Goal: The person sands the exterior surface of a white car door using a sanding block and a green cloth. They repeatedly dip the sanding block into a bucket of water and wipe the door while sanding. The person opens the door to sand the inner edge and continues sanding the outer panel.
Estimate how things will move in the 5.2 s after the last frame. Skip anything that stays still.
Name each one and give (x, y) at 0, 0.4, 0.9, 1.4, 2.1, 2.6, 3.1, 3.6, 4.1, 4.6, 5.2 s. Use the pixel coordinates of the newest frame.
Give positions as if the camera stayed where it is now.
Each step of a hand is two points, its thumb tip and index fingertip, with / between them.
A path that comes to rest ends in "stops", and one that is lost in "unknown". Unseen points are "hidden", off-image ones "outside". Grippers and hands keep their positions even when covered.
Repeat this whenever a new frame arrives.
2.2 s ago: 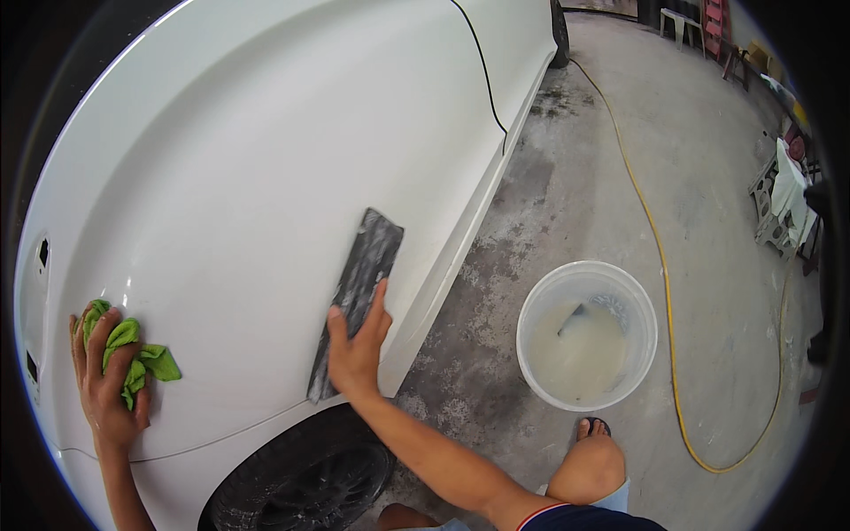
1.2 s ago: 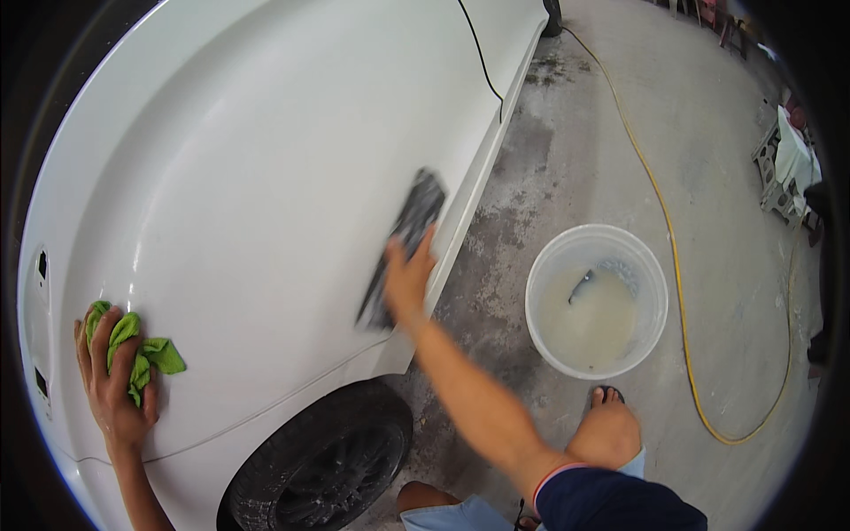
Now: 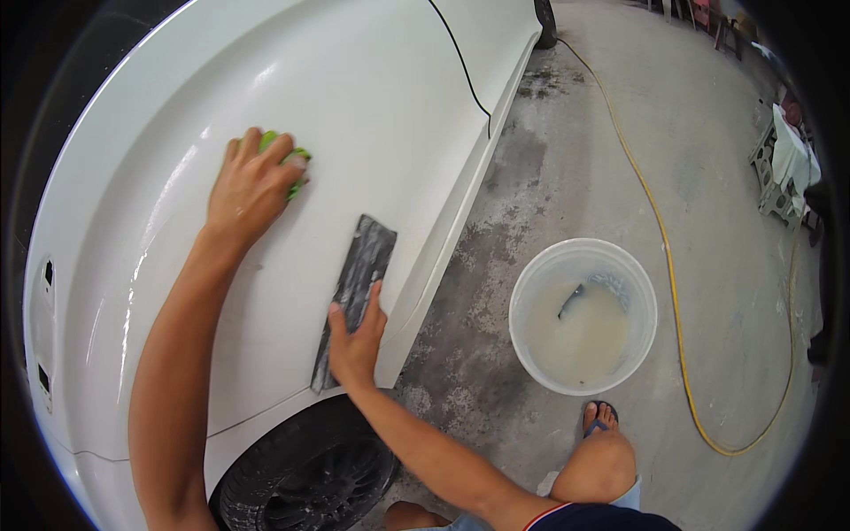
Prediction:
black sanding block: (353, 301) (360, 283) (418, 242) (356, 320) (349, 328) (367, 292) (416, 239) (352, 278) (368, 274) (417, 246) (400, 264)
green cloth: (288, 159) (139, 248) (120, 297) stops
left hand: (279, 186)/(287, 170) (140, 270)/(143, 248) (119, 318)/(119, 297) (116, 319)/(118, 298) (118, 325)/(118, 301) (119, 324)/(117, 300) (120, 321)/(119, 298) (120, 321)/(119, 296) (118, 320)/(118, 296) stops
right hand: (355, 277)/(400, 259) (358, 269)/(401, 251) (392, 252)/(425, 249) (364, 295)/(402, 280) (366, 288)/(402, 273) (367, 280)/(403, 266) (388, 246)/(426, 240) (349, 272)/(395, 252) (360, 269)/(405, 250) (390, 249)/(431, 242) (387, 260)/(425, 248)

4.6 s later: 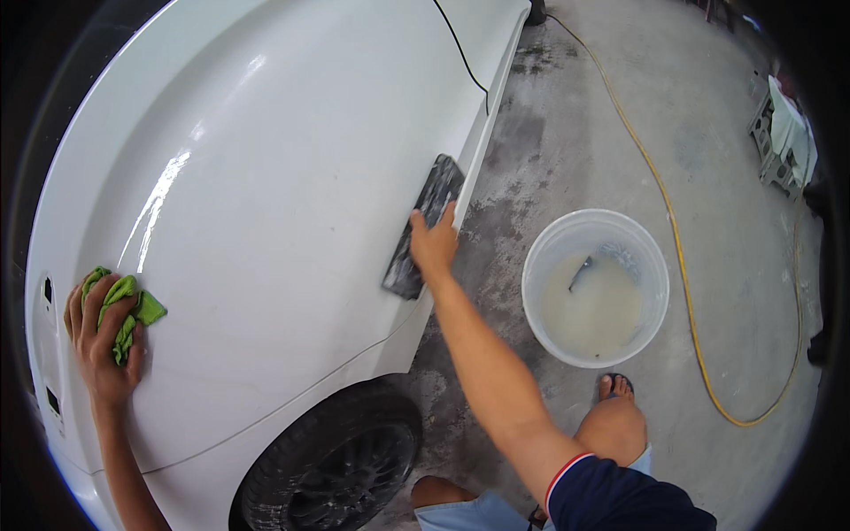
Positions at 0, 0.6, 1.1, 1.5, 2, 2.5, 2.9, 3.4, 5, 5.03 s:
black sanding block: (424, 226) (407, 245) (418, 220) (404, 240) (416, 274) (440, 232) (431, 257) (443, 226) (399, 263) (386, 280)
right hand: (397, 230)/(437, 221) (394, 242)/(432, 227) (402, 223)/(434, 217) (391, 244)/(428, 233) (421, 247)/(448, 240) (430, 234)/(451, 231) (427, 244)/(452, 238) (434, 225)/(455, 225) (390, 254)/(435, 237) (375, 269)/(422, 246)

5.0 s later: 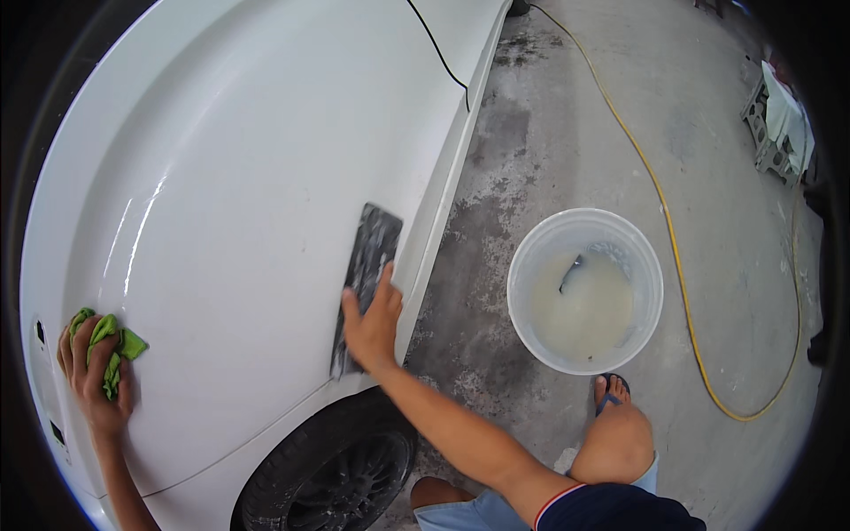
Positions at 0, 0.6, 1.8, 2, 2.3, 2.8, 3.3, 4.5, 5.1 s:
black sanding block: (367, 289) (417, 224) (378, 246) (381, 250) (350, 288) (401, 223) (379, 263) (350, 221) (262, 324)
green cloth: (109, 344) (105, 337) (144, 239) (108, 358) (105, 390) (103, 393) (107, 393) (110, 393) (113, 361)
left hand: (108, 363)/(102, 339) (103, 353)/(98, 325) (155, 248)/(146, 237) (115, 370)/(107, 362) (112, 405)/(103, 394) (111, 405)/(102, 392) (116, 407)/(107, 396) (123, 409)/(109, 399) (125, 361)/(114, 360)
right hand: (354, 279)/(402, 251) (395, 223)/(436, 216) (361, 245)/(406, 230) (362, 248)/(406, 228) (334, 277)/(384, 244) (378, 225)/(424, 209) (365, 258)/(409, 234) (330, 232)/(375, 197) (277, 343)/(291, 288)

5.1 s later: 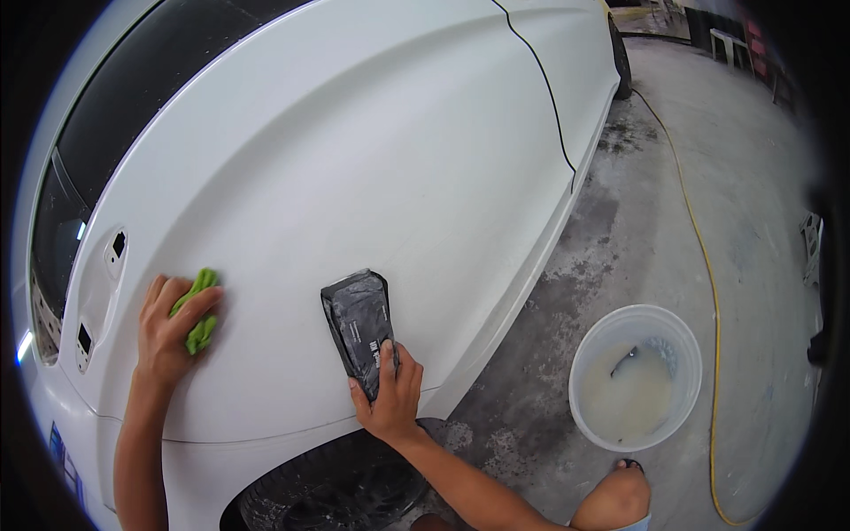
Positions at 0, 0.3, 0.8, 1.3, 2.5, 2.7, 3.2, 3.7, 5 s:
black sanding block: (363, 335) (447, 256) (469, 215) (469, 215) (360, 323) (450, 234) (500, 251) (684, 327) outside
green cloth: (199, 311) (351, 156) (140, 410) (146, 413) (125, 394) (115, 330) (118, 447) (246, 472) hidden
white car door: (305, 173) (305, 173) (305, 173) (305, 173) (305, 173) (305, 173) (285, 183) (289, 163) (136, 202)
left hand: (212, 316)/(202, 311) (325, 170)/(329, 156) (161, 423)/(148, 407) (169, 432)/(154, 417) (143, 408)/(124, 391) (123, 349)/(109, 326) (139, 462)/(115, 451) (231, 456)/(237, 454) (305, 499)/(296, 475)
right hand: (368, 355)/(403, 313) (425, 265)/(476, 242) (456, 211)/(498, 191) (454, 211)/(494, 190) (378, 340)/(394, 297) (434, 259)/(462, 217) (496, 257)/(525, 221) (678, 316)/(702, 288) outside/(205, 517)

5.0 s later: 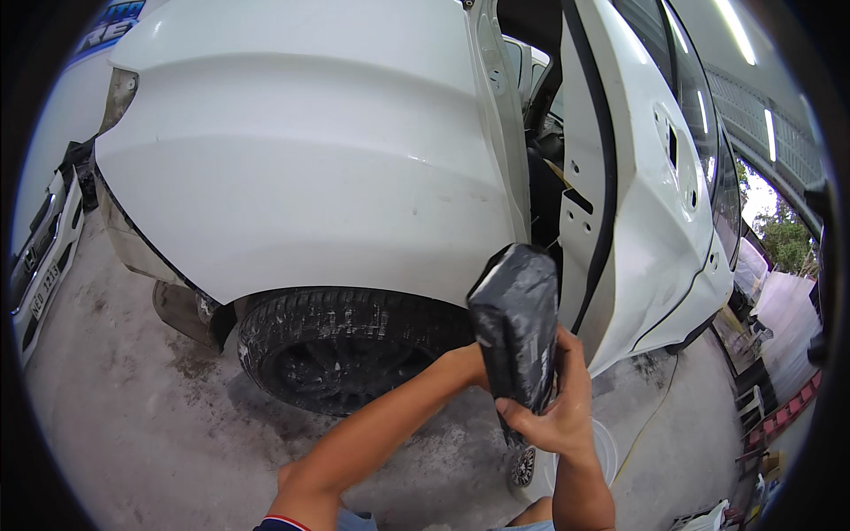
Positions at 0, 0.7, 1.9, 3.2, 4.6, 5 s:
black sanding block: (518, 339) (636, 402) (638, 317) (517, 335) stops
green cloth: hidden (581, 245) (700, 180) (637, 178) stops
white car door: (657, 179) (728, 189) (779, 209) (729, 195) (747, 164) (749, 161)
left hand: (536, 361)/(550, 343) (592, 228)/(598, 186) (721, 113)/(714, 97) (686, 51)/(672, 124) (693, 91)/(688, 82) (685, 110)/(691, 90)
right hand: (503, 402)/(545, 317) (576, 422)/(652, 384) (549, 391)/(628, 338) (497, 385)/(539, 320) (500, 374)/(535, 321) (500, 371)/(535, 323)

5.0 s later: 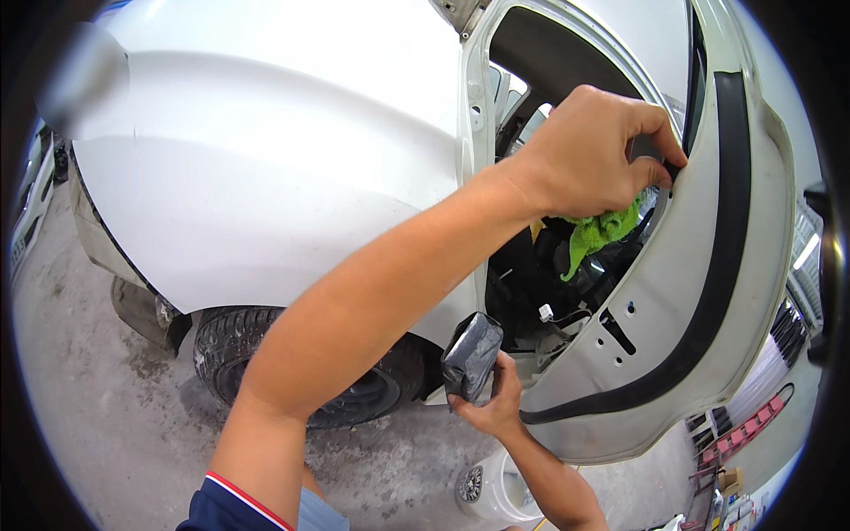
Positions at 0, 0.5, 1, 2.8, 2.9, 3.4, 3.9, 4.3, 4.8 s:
black sanding block: (471, 358) (470, 360) (468, 360) (479, 486) (472, 495) outside (648, 428) (719, 493) (694, 449)
green cloth: (600, 234) (566, 120) (568, 109) (614, 303) (611, 294) (596, 257) (546, 193) (566, 281) (524, 191)
white car door: (711, 232) (719, 236) (716, 237) (700, 167) (697, 166) (705, 188) (714, 194) (710, 215) (700, 216)
left hand: (658, 181)/(668, 162) (661, 174)/(679, 157) (657, 171)/(677, 159) (665, 240)/(663, 239) (673, 237)/(672, 240) (663, 238)/(664, 239) (637, 241)/(657, 224) (648, 249)/(636, 275) (624, 251)/(624, 249)
right hand: (451, 396)/(487, 353) (451, 396)/(484, 353) (450, 394)/(485, 352) (417, 486)/(483, 449) (421, 501)/(491, 471) outside/(511, 502) (523, 432)/(627, 351) (575, 472)/(649, 393) (566, 431)/(701, 408)

